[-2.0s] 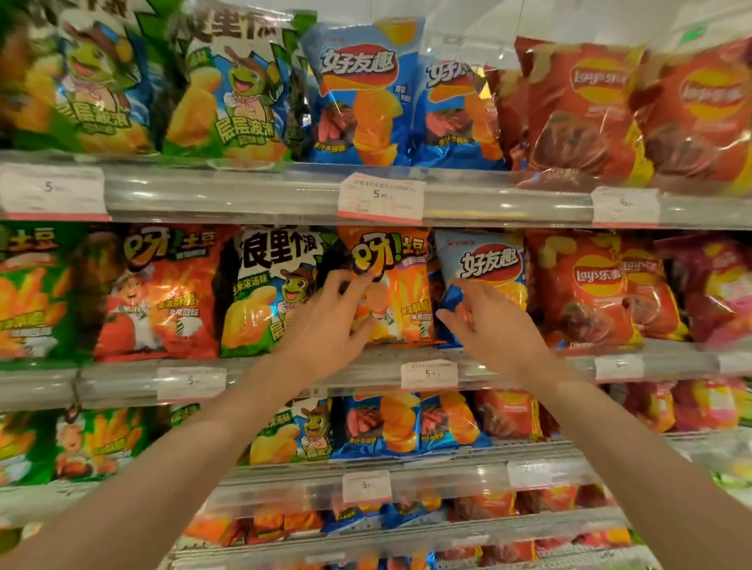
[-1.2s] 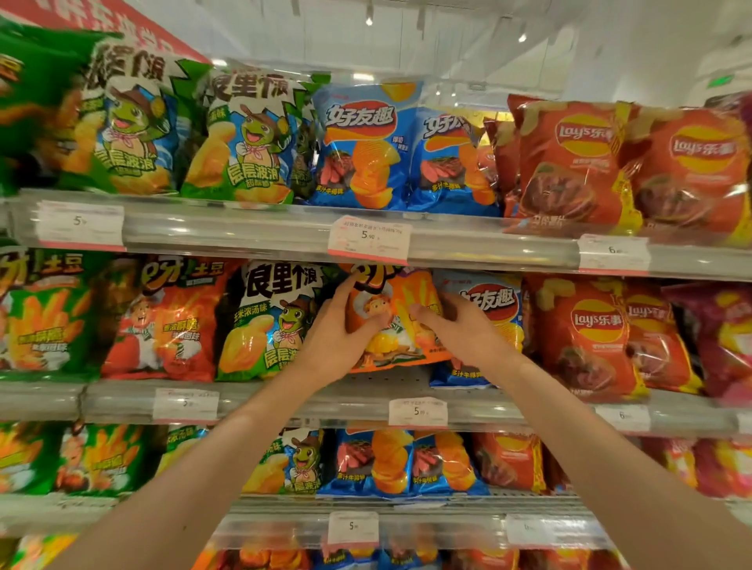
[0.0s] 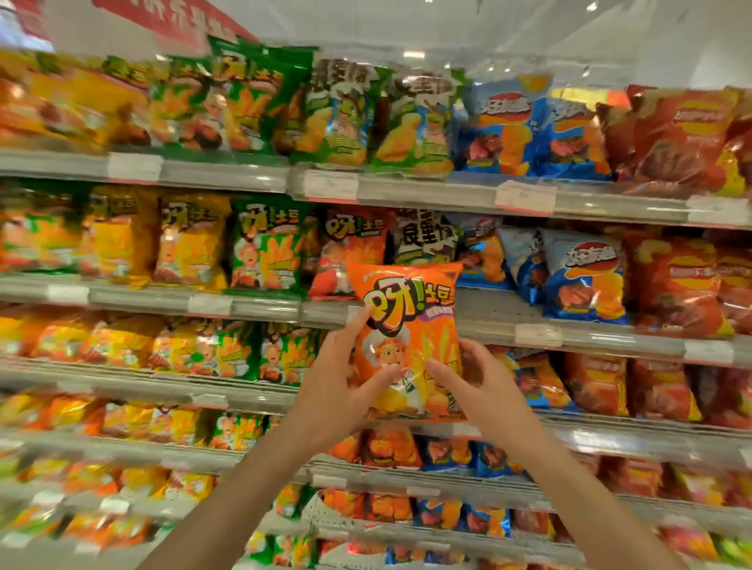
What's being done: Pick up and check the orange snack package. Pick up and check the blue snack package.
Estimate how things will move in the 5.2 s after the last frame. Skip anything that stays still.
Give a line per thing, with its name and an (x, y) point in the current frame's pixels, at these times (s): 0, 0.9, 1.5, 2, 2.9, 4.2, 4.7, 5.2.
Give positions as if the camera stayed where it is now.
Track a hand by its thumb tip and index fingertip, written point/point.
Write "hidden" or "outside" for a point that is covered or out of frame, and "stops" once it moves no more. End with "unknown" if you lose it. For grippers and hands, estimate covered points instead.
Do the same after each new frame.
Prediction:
orange potato stick bag: (405, 341) outside outside outside outside outside outside outside
left hand: (403, 368)/(371, 302) outside outside outside outside outside outside outside
right hand: (428, 362)/(439, 337) (1, 273)/(50, 257) outside outside outside outside outside outside

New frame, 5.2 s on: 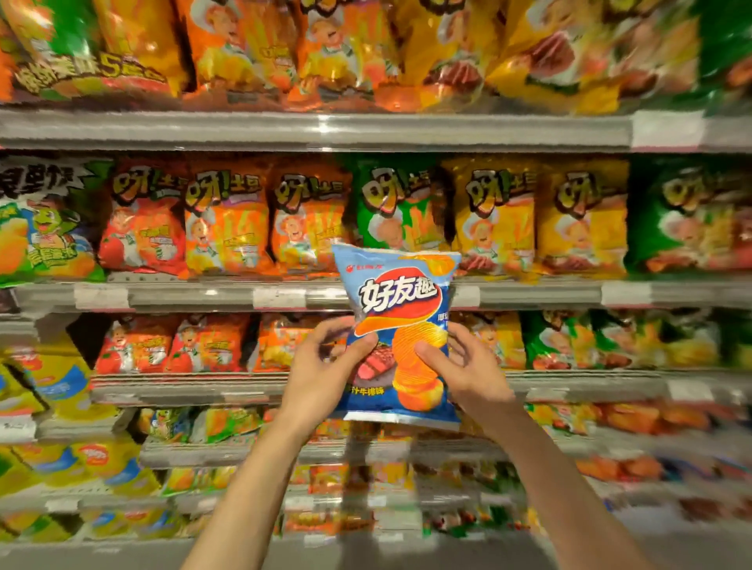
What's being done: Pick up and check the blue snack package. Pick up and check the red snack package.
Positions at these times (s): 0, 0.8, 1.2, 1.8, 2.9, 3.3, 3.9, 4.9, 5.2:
blue chip bag: (396, 335) outside outside outside outside outside outside stops
left hand: (371, 341)/(361, 325) outside outside outside outside outside outside outside/(745, 291) outside
right hand: (416, 347)/(422, 325) outside outside outside outside outside outside outside outside

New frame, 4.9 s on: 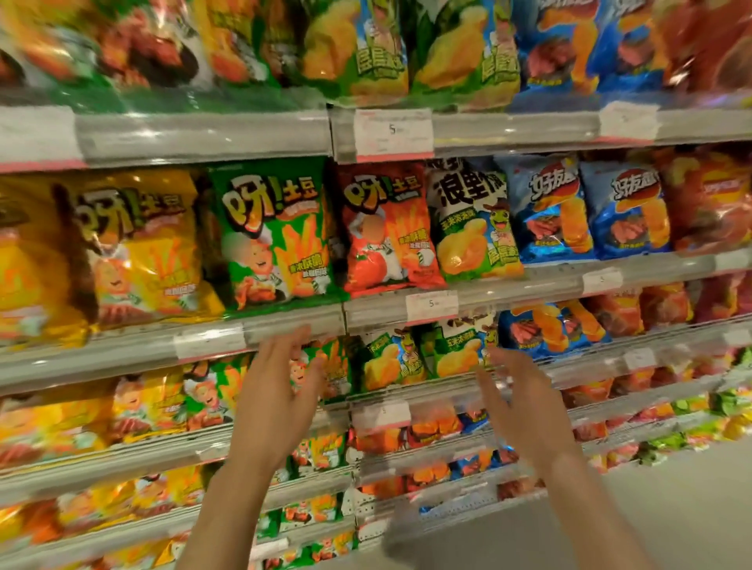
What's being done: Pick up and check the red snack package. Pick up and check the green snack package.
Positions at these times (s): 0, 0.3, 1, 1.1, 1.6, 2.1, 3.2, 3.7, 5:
red potato stick bag: (390, 228) (390, 228) (399, 223) (406, 222) (460, 256) (254, 485) outside outside hidden
left hand: (319, 358)/(311, 328) (355, 255)/(340, 229) (389, 232)/(365, 207) (404, 221)/(371, 200) (443, 269)/(419, 238) (222, 529)/(197, 462) outside outside outside
right hand: (479, 372)/(485, 348) (452, 262)/(458, 241) (416, 210)/(423, 204) (428, 201)/(427, 202) (488, 256)/(483, 254) (316, 471)/(328, 441) outside outside outside

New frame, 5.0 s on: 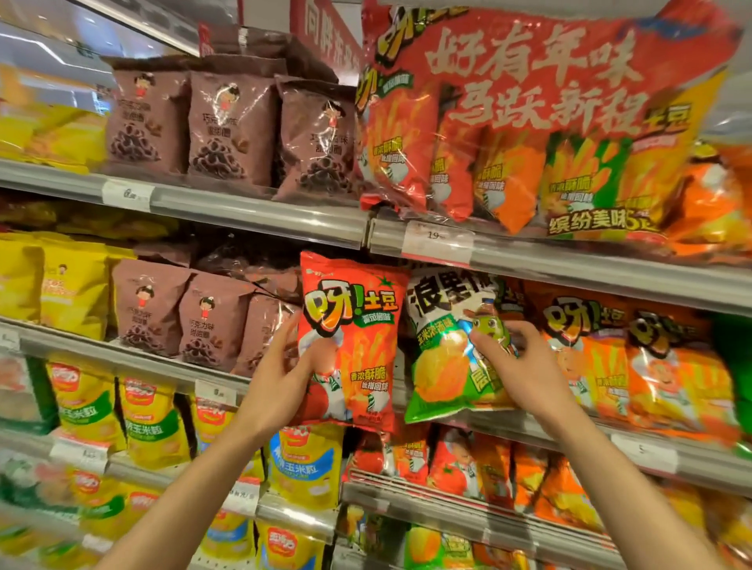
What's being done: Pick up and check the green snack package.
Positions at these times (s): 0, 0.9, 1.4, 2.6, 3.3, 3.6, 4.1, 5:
red potato stick bag: (349, 343) (410, 320) (416, 322) (641, 405) hidden hidden hidden hidden
green and white frog snack bag: (458, 343) (518, 369) (510, 383) outside outside outside outside outside
left hand: (320, 344)/(307, 310) (382, 313)/(366, 291) (401, 347)/(389, 324) outside outside outside outside outside
right hand: (475, 329)/(497, 322) (543, 368)/(566, 358) (538, 381)/(559, 366) outside outside outside outside outside

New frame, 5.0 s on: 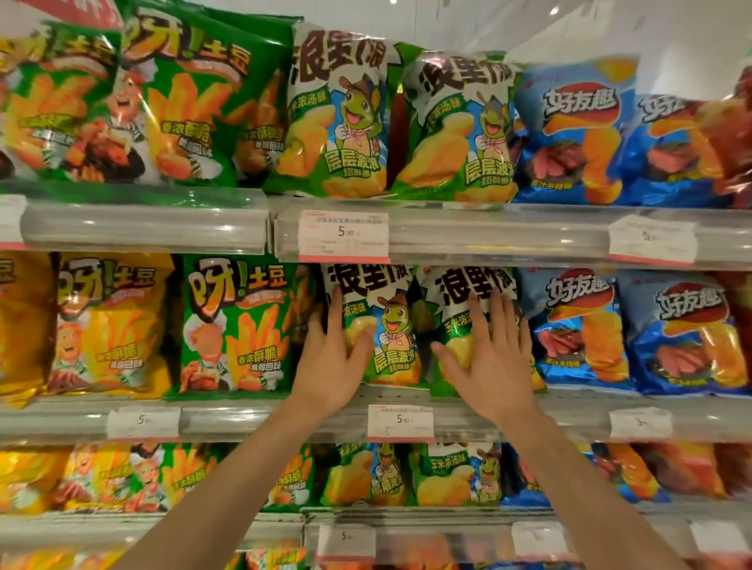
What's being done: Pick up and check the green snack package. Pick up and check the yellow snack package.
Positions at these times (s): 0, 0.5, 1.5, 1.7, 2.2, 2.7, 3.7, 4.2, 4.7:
green and white frog snack bag: (374, 323) (372, 323) (358, 322) stops
yellow potato stick bag: (112, 324) (112, 324) (112, 324) (112, 324) (112, 324) (112, 324) (101, 305) (77, 331) outside
left hand: (371, 326)/(336, 284) (375, 333)/(347, 290) outside outside outside outside (33, 312)/(38, 272) (5, 341)/(16, 299) outside
right hand: (438, 341)/(476, 297) (437, 338)/(476, 296) outside outside (107, 556)/(188, 505) (108, 431)/(146, 392) (93, 293)/(164, 284) (96, 344)/(140, 338) outside

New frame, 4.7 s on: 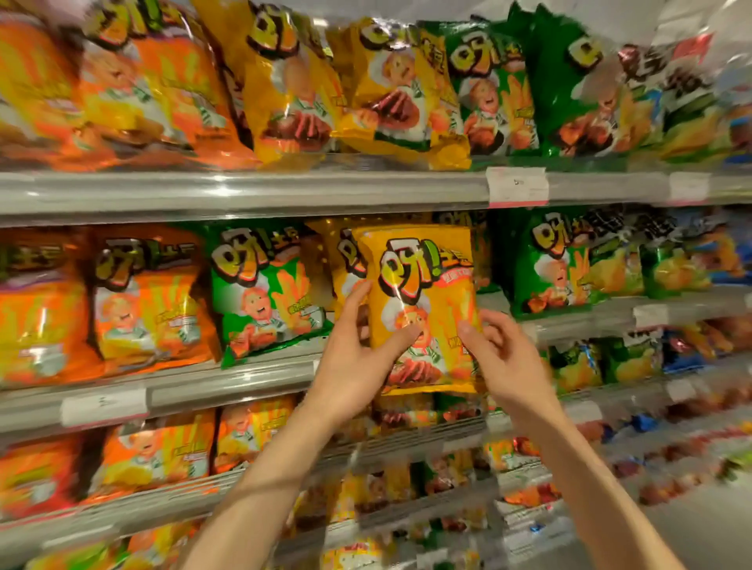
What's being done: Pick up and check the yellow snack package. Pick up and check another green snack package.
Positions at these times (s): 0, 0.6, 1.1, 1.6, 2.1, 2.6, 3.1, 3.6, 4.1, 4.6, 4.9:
yellow potato stick bag: (421, 308) (158, 336) (94, 334) (77, 346) (162, 322) (257, 288) (270, 293) (255, 285) stops
green potato stick bag: (264, 288) (264, 288) (256, 288) (232, 284) (328, 308) (376, 309) (365, 306) (329, 331) (285, 365) (421, 347) (510, 325)
left hand: (418, 326)/(382, 278) (110, 362)/(68, 308) (45, 358)/outside (13, 378)/outside (122, 340)/(85, 292) (241, 283)/(200, 256) (255, 295)/(226, 274) (303, 327)/(282, 282) (249, 363)/(235, 320) (408, 355)/(368, 321) (512, 328)/(469, 295)
right hand: (461, 322)/(465, 316) (187, 364)/(214, 343) (249, 284)/(303, 266) (215, 256)/(288, 249) (319, 286)/(361, 271) (376, 301)/(412, 287) (364, 297)/(403, 282) (330, 319)/(377, 295) (298, 346)/(313, 363) (442, 337)/(435, 340) (541, 309)/(498, 308)

